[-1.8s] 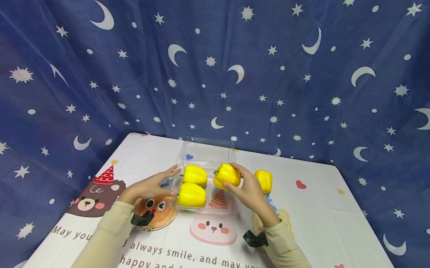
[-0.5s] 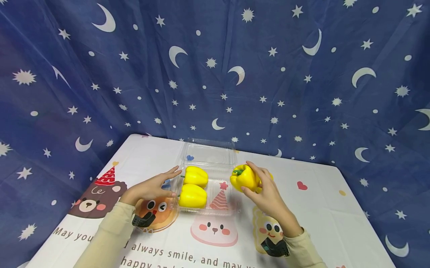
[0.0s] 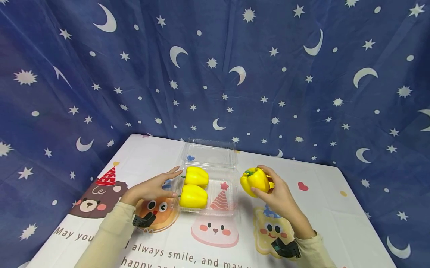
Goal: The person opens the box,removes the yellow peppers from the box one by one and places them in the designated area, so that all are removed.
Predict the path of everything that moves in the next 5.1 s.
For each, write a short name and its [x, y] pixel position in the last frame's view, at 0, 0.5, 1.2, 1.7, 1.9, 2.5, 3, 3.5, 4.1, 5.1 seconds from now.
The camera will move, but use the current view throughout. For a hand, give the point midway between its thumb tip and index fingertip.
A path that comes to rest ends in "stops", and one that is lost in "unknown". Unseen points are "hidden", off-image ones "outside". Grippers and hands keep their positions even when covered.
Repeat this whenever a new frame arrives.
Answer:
yellow bell pepper: [255, 182] [267, 183] [278, 183] [287, 182] [290, 182] [290, 184] [287, 185] stops
right hand: [254, 178] [268, 176] [281, 176] [289, 175] [293, 175] [292, 179] [289, 179] stops

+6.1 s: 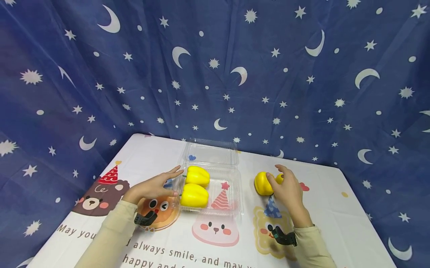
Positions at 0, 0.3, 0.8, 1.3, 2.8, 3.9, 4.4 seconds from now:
right hand: [272, 170] [260, 171] [242, 175] [225, 183] [197, 193] [193, 192] [195, 189]

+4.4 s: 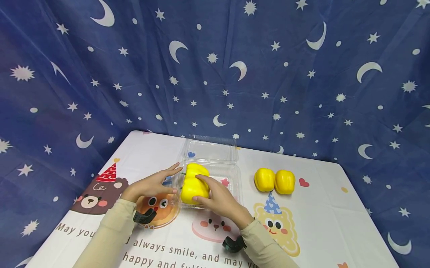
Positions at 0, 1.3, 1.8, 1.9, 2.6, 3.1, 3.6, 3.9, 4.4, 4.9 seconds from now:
yellow bell pepper: [195, 191] [207, 186] [218, 187] [219, 187] [234, 187] [247, 191] [257, 195] [263, 199] [267, 203] [269, 204]
right hand: [194, 187] [206, 183] [216, 185] [218, 185] [234, 184] [247, 185] [259, 188] [264, 191] [268, 195] [269, 194]

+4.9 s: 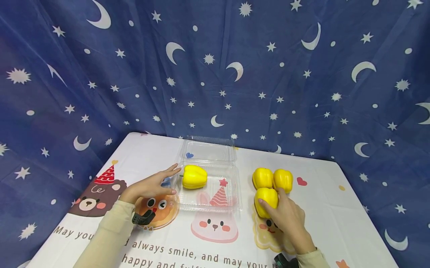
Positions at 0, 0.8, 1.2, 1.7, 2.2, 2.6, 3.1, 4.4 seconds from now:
right hand: [267, 194] [268, 194] [270, 191] [270, 185] [263, 178] [251, 175] [238, 176] [204, 181]

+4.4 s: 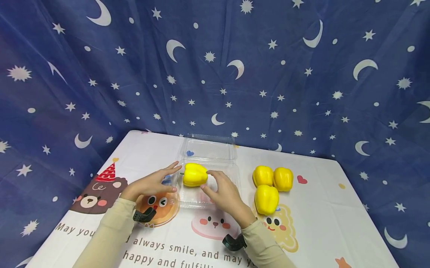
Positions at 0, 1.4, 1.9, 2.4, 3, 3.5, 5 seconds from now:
right hand: [204, 179] [195, 177] [194, 176] [193, 176] [193, 177] [195, 176] [204, 175]

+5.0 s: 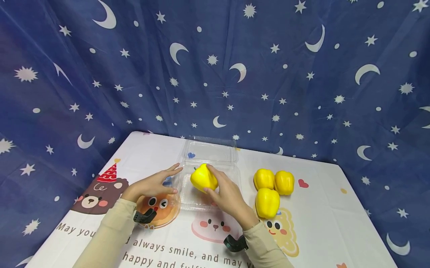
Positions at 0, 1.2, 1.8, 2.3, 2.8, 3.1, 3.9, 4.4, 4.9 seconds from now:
yellow bell pepper: [204, 179] [214, 179] [221, 180] [226, 181] [233, 182] [237, 183] [249, 185] [255, 187] [263, 187]
right hand: [205, 177] [215, 177] [221, 179] [227, 180] [234, 182] [239, 182] [250, 184] [257, 186] [266, 187]

